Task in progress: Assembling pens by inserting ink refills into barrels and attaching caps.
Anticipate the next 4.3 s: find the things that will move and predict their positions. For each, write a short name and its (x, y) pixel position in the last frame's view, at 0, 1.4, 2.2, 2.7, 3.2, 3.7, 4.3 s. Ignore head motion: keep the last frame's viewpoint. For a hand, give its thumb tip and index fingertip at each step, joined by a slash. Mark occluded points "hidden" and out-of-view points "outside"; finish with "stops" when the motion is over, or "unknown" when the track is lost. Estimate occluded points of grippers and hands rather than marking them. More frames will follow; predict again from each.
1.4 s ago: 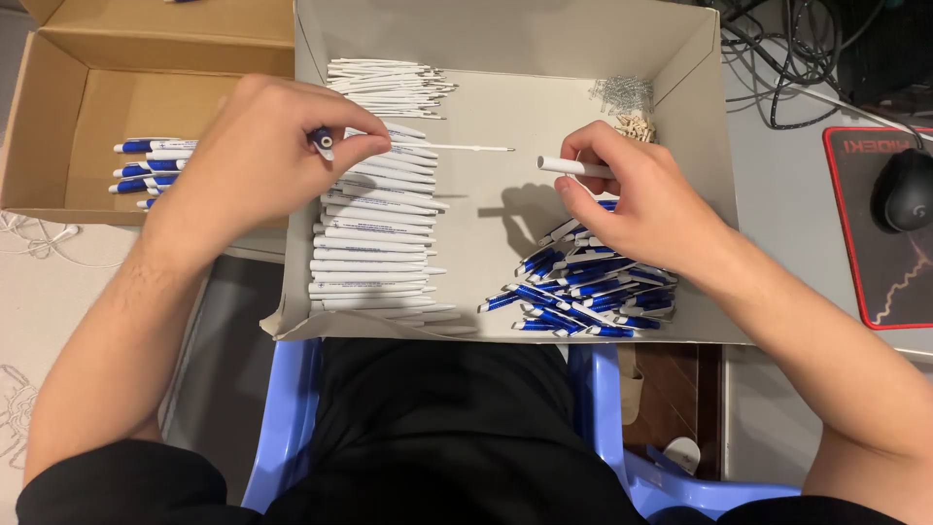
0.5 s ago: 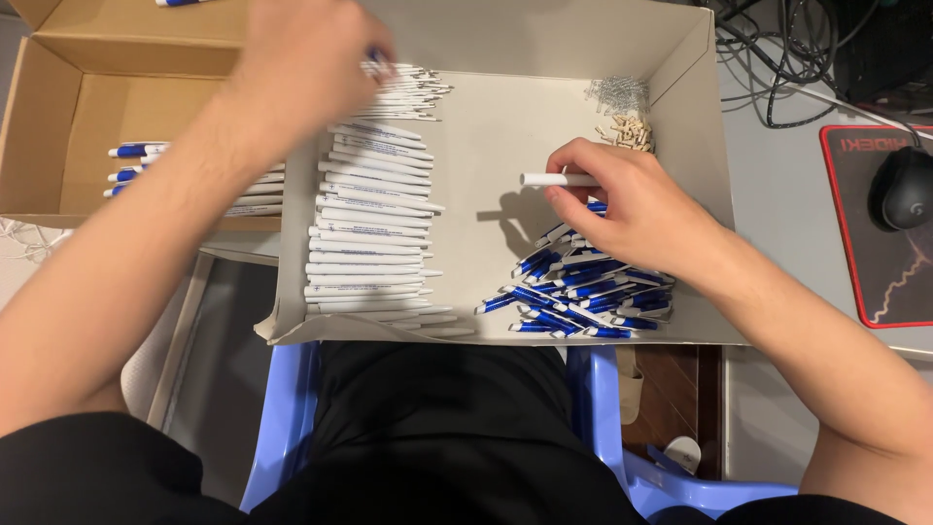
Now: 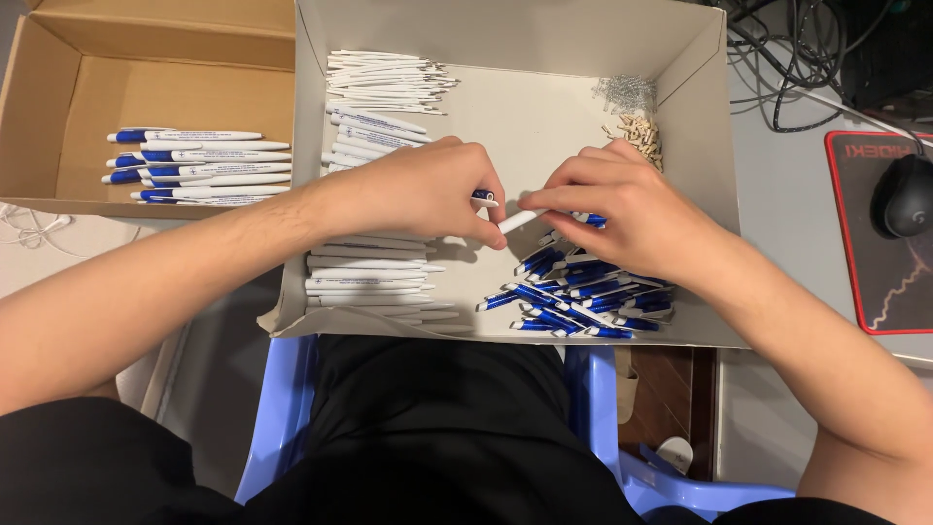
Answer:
white pen barrel: (525, 217) (554, 187) (439, 228) (367, 253) (367, 253) (367, 253) hidden
blue pen cap with white clip: (483, 198) (455, 194) (378, 117) (375, 106) (447, 117) (439, 133) (388, 233)
small metal spring: hidden (480, 212) hidden hidden (483, 129) (533, 99) hidden
left hand: (507, 251)/(497, 234) (468, 229)/(457, 222) (413, 137)/(392, 136) (412, 132)/(393, 120) (478, 139)/(452, 131) (466, 164)/(445, 138) (362, 234)/(354, 240)
right hand: (542, 221)/(524, 209) (568, 196)/(544, 183) (372, 257)/(377, 247) (419, 166)/(408, 180) (492, 116)/(492, 128) (553, 94)/(557, 95) (630, 56)/(658, 73)

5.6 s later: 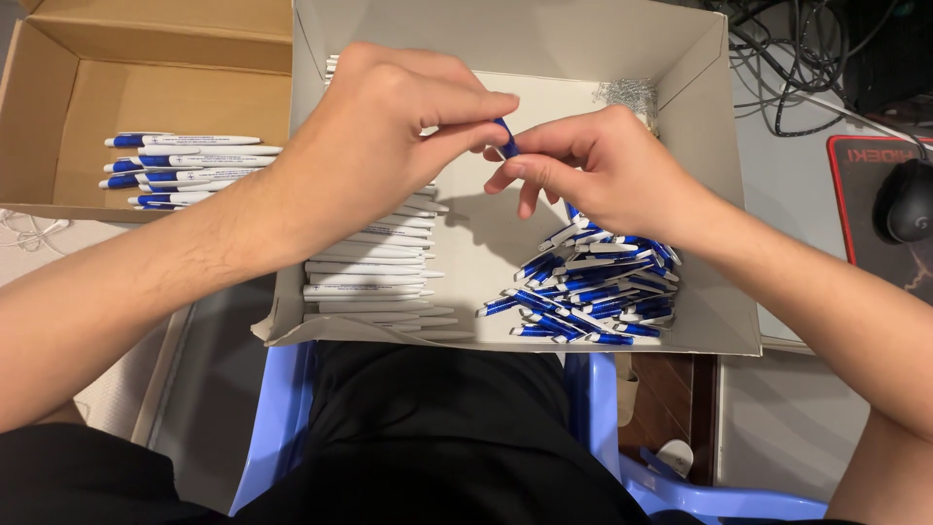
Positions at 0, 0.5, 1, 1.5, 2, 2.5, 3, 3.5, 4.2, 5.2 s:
blue pen cap with white clip: (503, 140) (499, 147) (508, 208) (569, 245) hidden hidden hidden hidden hidden hidden
white pen barrel: (223, 162) (223, 162) (223, 162) (223, 162) (223, 162) (223, 162) (222, 147) (362, 85) (522, 197) (525, 200)
blue pen cap with white clip: (153, 162) (153, 162) (153, 162) (153, 162) (153, 162) (153, 162) (166, 147) (273, 165) (465, 197) (458, 203)
left hand: (505, 130)/(520, 123) (492, 149)/(491, 154) (491, 207)/(491, 207) (552, 252)/(538, 238) (492, 161)/(476, 140) (190, 151)/(203, 129) (181, 142)/(190, 145) (357, 129)/(375, 108) (459, 208)/(462, 203) (470, 215)/(476, 212)
right hand: (505, 164)/(490, 185) (521, 159)/(509, 182) (625, 128)/(612, 116) (659, 133)/(660, 157) (613, 149)/(634, 164) (588, 195)/(602, 199) (592, 196)/(603, 199) (591, 162)/(576, 126) (541, 213)/(534, 200) (556, 197)/(556, 220)

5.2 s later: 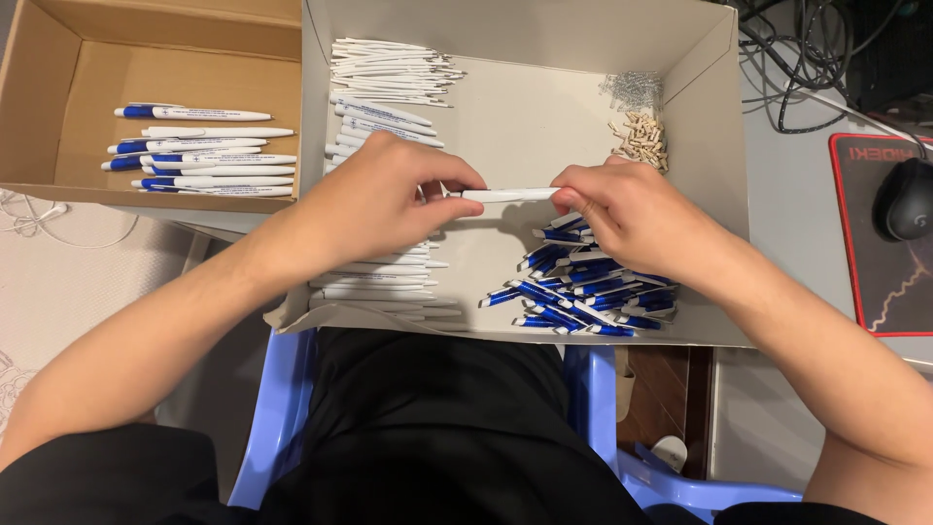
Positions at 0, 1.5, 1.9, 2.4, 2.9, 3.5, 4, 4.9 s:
right hand: (564, 192)/(562, 216) (552, 196)/(544, 204) (548, 198)/(541, 209) (547, 202)/(537, 201) (544, 212)/(532, 198) (541, 209)/(533, 210) (539, 216)/(535, 214) (550, 216)/(543, 210)

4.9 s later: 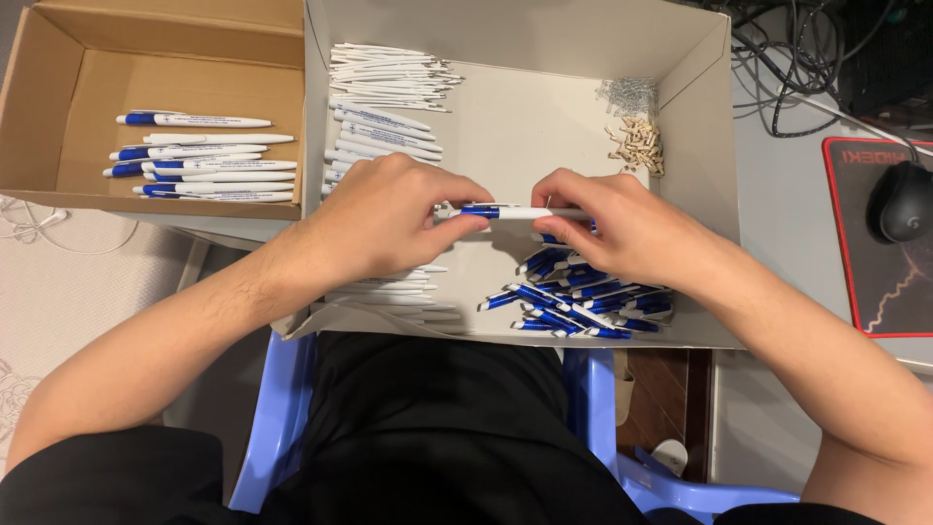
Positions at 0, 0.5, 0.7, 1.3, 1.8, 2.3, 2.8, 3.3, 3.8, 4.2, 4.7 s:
white pen barrel: (539, 213) (541, 204) (556, 194) (559, 173) (581, 205) (604, 240) (601, 239) (603, 231) (604, 216) (605, 206) (605, 194)
blue pen cap with white clip: (478, 211) (485, 205) (480, 191) (484, 176) (499, 186) (530, 189) (533, 193) (514, 170) (460, 151) (458, 178) (456, 210)
left hand: (473, 222)/(491, 207) (467, 197)/(464, 228) (460, 178)/(453, 218) (465, 188)/(474, 164) (487, 192)/(495, 181) (525, 197)/(543, 179) (530, 199)/(555, 173) (504, 181)/(521, 172) (447, 160)/(461, 149) (455, 179)/(447, 170) (443, 208)/(446, 198)
right hand: (546, 221)/(540, 215) (547, 210)/(539, 201) (557, 201)/(547, 187) (565, 179)/(545, 175) (567, 195)/(545, 218) (572, 202)/(518, 226) (569, 206)/(518, 226) (573, 203)/(527, 229) (527, 250)/(505, 244) (505, 266)/(512, 258) (509, 264)/(503, 253)

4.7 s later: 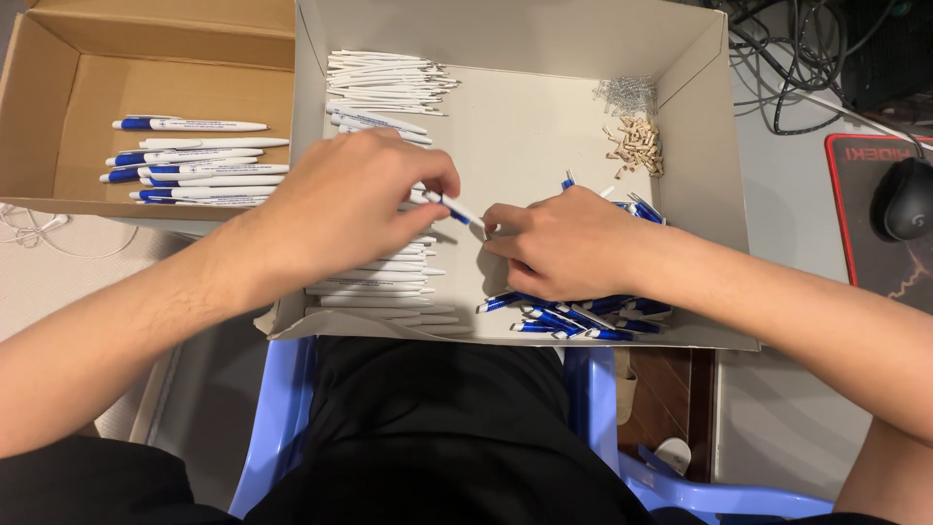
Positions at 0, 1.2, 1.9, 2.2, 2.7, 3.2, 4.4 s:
white pen barrel: (606, 193) (769, 101) (527, 177) (537, 185) (576, 191) (556, 181) (750, 19)
thin white ink refill: hidden hidden (507, 185) (495, 188) (461, 192) (467, 189) hidden
left hand: (442, 208)/(445, 198) (545, 272)/(530, 269) (516, 209)/(512, 179) (497, 195)/(483, 222) (437, 195)/(439, 217) (460, 199)/(459, 200) (339, 68)/(352, 87)
right hand: (510, 263)/(504, 252) (632, 151)/(672, 171) (563, 194)/(538, 171) (561, 201)/(535, 176) (579, 207)/(568, 186) (535, 190)/(533, 190) (686, 82)/(668, 95)

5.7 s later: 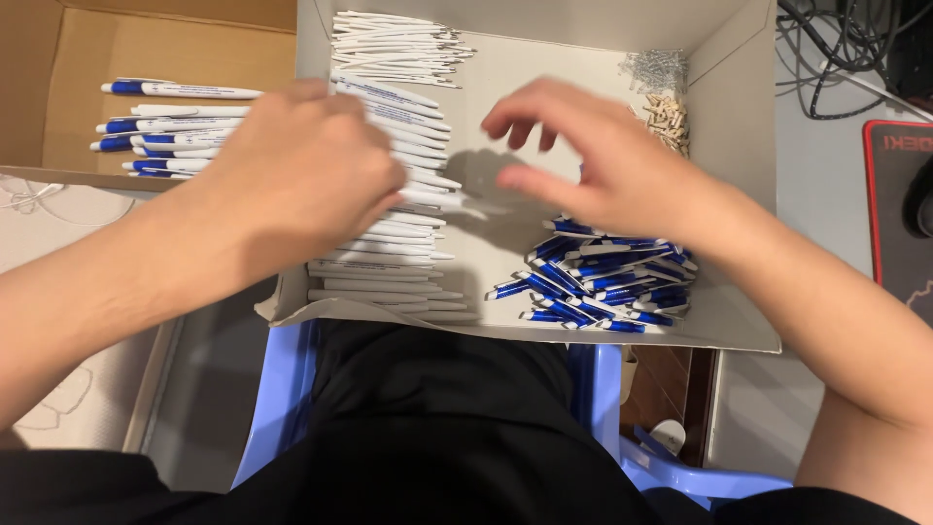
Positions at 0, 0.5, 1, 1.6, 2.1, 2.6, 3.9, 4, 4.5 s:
white pen barrel: (426, 197) (390, 179) (390, 179) (390, 179) (390, 179) (390, 179) hidden hidden hidden
white pen with blue cap: (184, 90) (184, 90) (184, 90) (191, 91) (180, 90) outside (549, 178) stops
left hand: (406, 201)/(359, 195) (306, 193)/(296, 183) (164, 37)/(155, 32) (179, 120)/(190, 88) (170, 94)/(168, 94) (299, 6)/outside (486, 190)/(493, 170) (495, 192)/(491, 180) (492, 186)/(493, 186)
right hand: (499, 181)/(487, 141) (524, 146)/(509, 133) (521, 154)/(507, 148) (524, 156)/(515, 156) (526, 156)/(519, 157) (568, 107)/(550, 76) (594, 171)/(574, 191) stops

